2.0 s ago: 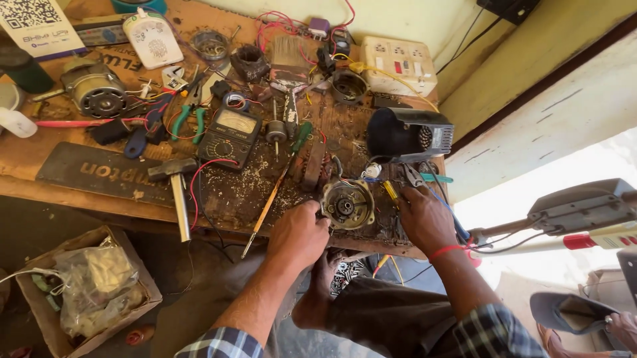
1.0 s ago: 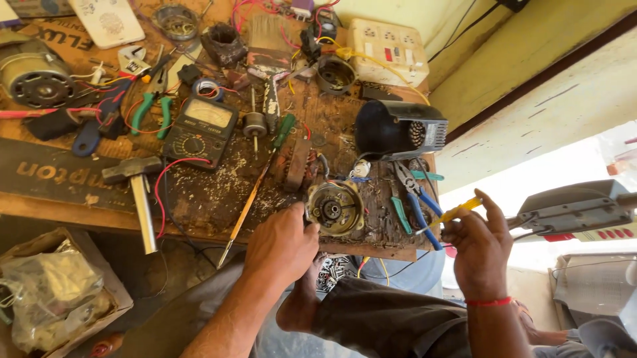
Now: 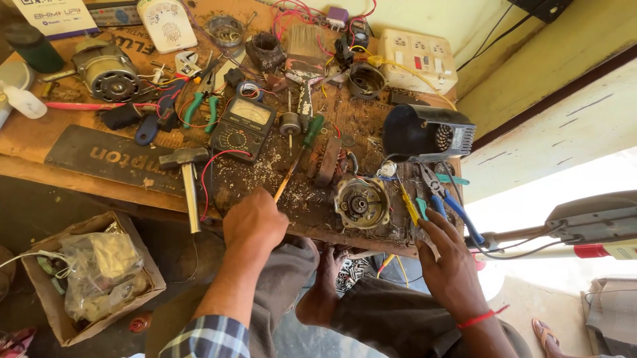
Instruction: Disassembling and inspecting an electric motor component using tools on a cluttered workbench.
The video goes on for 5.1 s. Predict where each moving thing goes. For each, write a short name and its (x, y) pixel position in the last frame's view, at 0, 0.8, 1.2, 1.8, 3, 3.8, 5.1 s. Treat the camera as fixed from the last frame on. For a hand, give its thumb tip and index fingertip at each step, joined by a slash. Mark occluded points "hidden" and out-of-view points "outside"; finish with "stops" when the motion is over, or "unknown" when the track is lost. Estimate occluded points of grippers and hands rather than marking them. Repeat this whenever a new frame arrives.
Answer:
long green-handled screwdriver: (293, 169) (471, 185) (539, 197) (544, 193) (520, 197) (525, 202) (522, 217)
left hand: (269, 212)/(261, 205) (370, 245)/(367, 241) (347, 212)/(341, 188) (351, 221)/(338, 199) (352, 242)/(338, 200) (352, 240)/(340, 198) (352, 209)/(349, 203)
right hand: (421, 244)/(421, 220) (472, 194)/(458, 164) (556, 186)/(563, 169) (549, 186)/(573, 161) (513, 196)/(535, 179) (530, 201)/(557, 177) (511, 224)/(615, 195)

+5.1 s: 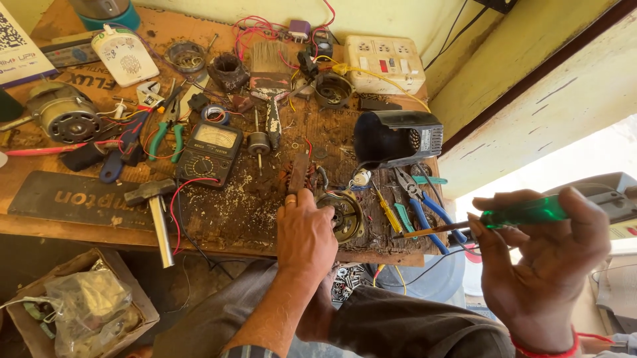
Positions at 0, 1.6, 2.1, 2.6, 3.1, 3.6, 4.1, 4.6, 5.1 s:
long green-handled screwdriver: (480, 222) (487, 217) (524, 233) (509, 232) (499, 234) (487, 229) (496, 229) stops
right hand: (475, 227)/(563, 194) (486, 219)/(581, 202) (542, 234)/(551, 215) (550, 239)/(556, 215) (540, 235)/(578, 201) (518, 232)/(537, 200) (552, 235)/(564, 214) (553, 234)/(564, 205) (547, 232)/(573, 198)

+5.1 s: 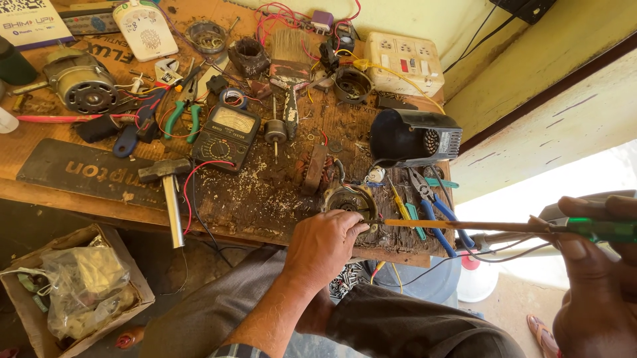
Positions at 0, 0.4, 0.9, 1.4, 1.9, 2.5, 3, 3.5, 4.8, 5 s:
long green-handled screwdriver: (518, 227) (514, 216) (508, 200) (483, 177) (477, 173) (459, 174) (433, 175) (405, 147) (426, 157) (425, 155)
left hand: (365, 226)/(359, 225) (365, 229)/(356, 229) (356, 228)/(347, 203) (345, 226)/(331, 201) (341, 224)/(334, 205) (346, 214)/(340, 213) stops
right hand: (575, 235)/(603, 204) (570, 220)/(591, 190) (538, 197)/(566, 174) (495, 186)/(612, 142) (489, 183)/(598, 139) (464, 181)/(572, 136) (441, 191)/(527, 116) (411, 148)/(470, 69) (443, 149)/(486, 70) (454, 145)/(492, 67)

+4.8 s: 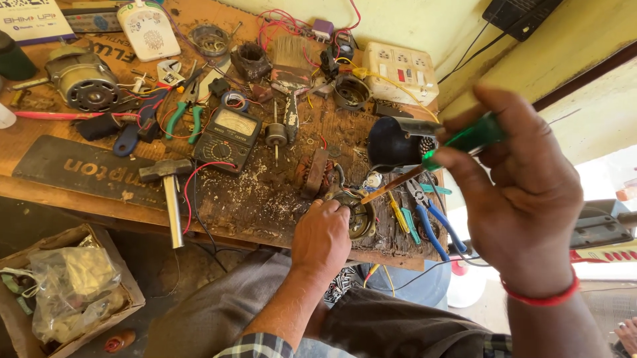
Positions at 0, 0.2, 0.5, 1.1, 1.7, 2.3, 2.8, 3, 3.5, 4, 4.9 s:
long green-handled screwdriver: (428, 164) (427, 162) (428, 163) (435, 161) (428, 156) (434, 153) (427, 155) (420, 161) (532, 172) (480, 200) (520, 217)
left hand: (341, 216)/(339, 218) (340, 216)/(339, 216) (339, 217)/(338, 216) (341, 215)/(339, 217) (340, 217)/(338, 218) (338, 217)/(338, 217) (339, 217)/(338, 218) (340, 216)/(338, 218) (336, 223)/(338, 215) (339, 192)/(323, 186) (370, 224)/(364, 203)
right hand: (444, 157)/(486, 86) (454, 154)/(490, 83) (454, 155)/(500, 78) (463, 148)/(523, 74) (400, 167)/(419, 162) (399, 171)/(401, 154) (398, 174)/(397, 168) (389, 179)/(392, 171) (469, 184)/(474, 173) (445, 207)/(442, 200) (515, 215)/(526, 199)

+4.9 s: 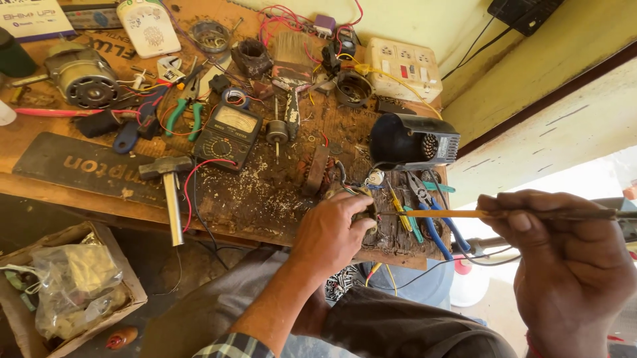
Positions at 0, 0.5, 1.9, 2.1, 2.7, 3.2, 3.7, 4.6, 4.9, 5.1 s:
long green-handled screwdriver: (527, 215) (509, 208) (463, 163) (453, 160) (445, 157) (451, 142) (452, 145) (427, 136) (426, 137) (421, 145)
left hand: (372, 222)/(366, 200) (367, 217)/(362, 216) (339, 243)/(328, 232) (329, 242)/(328, 235) (332, 242)/(328, 238) stops
right hand: (522, 213)/(534, 197) (493, 212)/(502, 192) (416, 184)/(415, 172) (409, 182)/(406, 168) (406, 179)/(400, 165) (412, 167)/(411, 151) (413, 170)/(412, 154) (391, 165)/(393, 152) (385, 163)/(392, 150) (382, 170)/(391, 158)

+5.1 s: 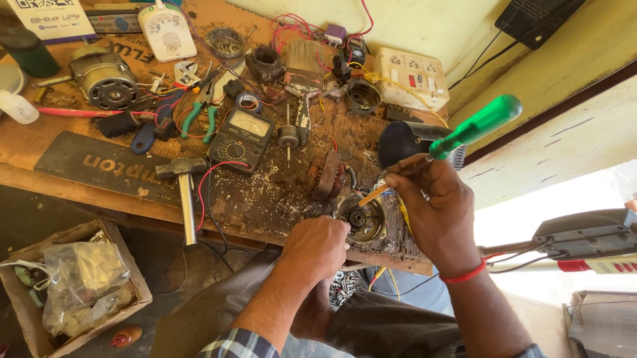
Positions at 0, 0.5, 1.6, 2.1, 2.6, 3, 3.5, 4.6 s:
long green-handled screwdriver: (432, 155) (430, 154) (417, 162) (420, 166) (414, 161) (403, 162) (545, 223) (521, 247)
left hand: (340, 243)/(338, 240) (342, 244)/(340, 239) (345, 244)/(340, 239) (344, 243)/(339, 239) (345, 244)/(339, 240) (344, 243)/(338, 240) (342, 250)/(341, 232) (347, 203)/(332, 184)
right hand: (393, 178)/(402, 167) (387, 176)/(397, 163) (379, 185)/(388, 179) (379, 187)/(380, 182) (381, 185)/(375, 177) (373, 189)/(381, 188) (484, 211)/(490, 201) (471, 239)/(467, 232)

